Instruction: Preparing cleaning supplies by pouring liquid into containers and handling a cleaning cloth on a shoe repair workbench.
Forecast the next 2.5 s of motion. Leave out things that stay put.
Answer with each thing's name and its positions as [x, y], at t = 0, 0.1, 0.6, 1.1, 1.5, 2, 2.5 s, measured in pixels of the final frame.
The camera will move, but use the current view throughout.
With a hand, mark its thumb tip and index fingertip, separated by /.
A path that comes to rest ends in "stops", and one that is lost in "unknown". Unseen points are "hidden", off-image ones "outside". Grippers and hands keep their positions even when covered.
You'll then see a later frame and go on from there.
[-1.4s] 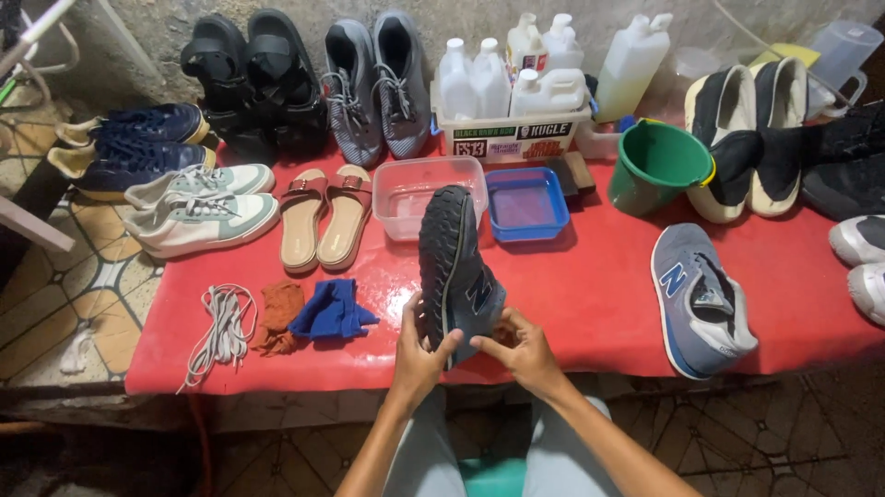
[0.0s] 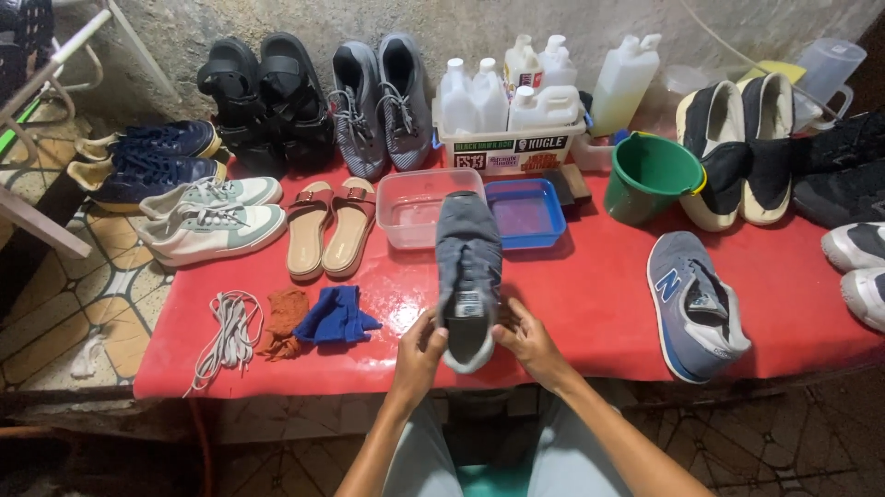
gray-blue New Balance sneaker: [467, 280] [466, 286] [477, 285] [475, 296] [483, 299] [456, 306] [452, 307]
left hand: [446, 326]/[454, 313] [444, 328]/[448, 337] [443, 323]/[435, 288] [482, 312]/[461, 286] [481, 315]/[459, 289] [485, 302]/[441, 296] [434, 303]/[463, 298]
right hand: [488, 324]/[491, 293] [497, 320]/[494, 292] [482, 319]/[492, 281] [495, 330]/[500, 288] [479, 321]/[507, 285] [492, 332]/[495, 290] [520, 296]/[512, 279]

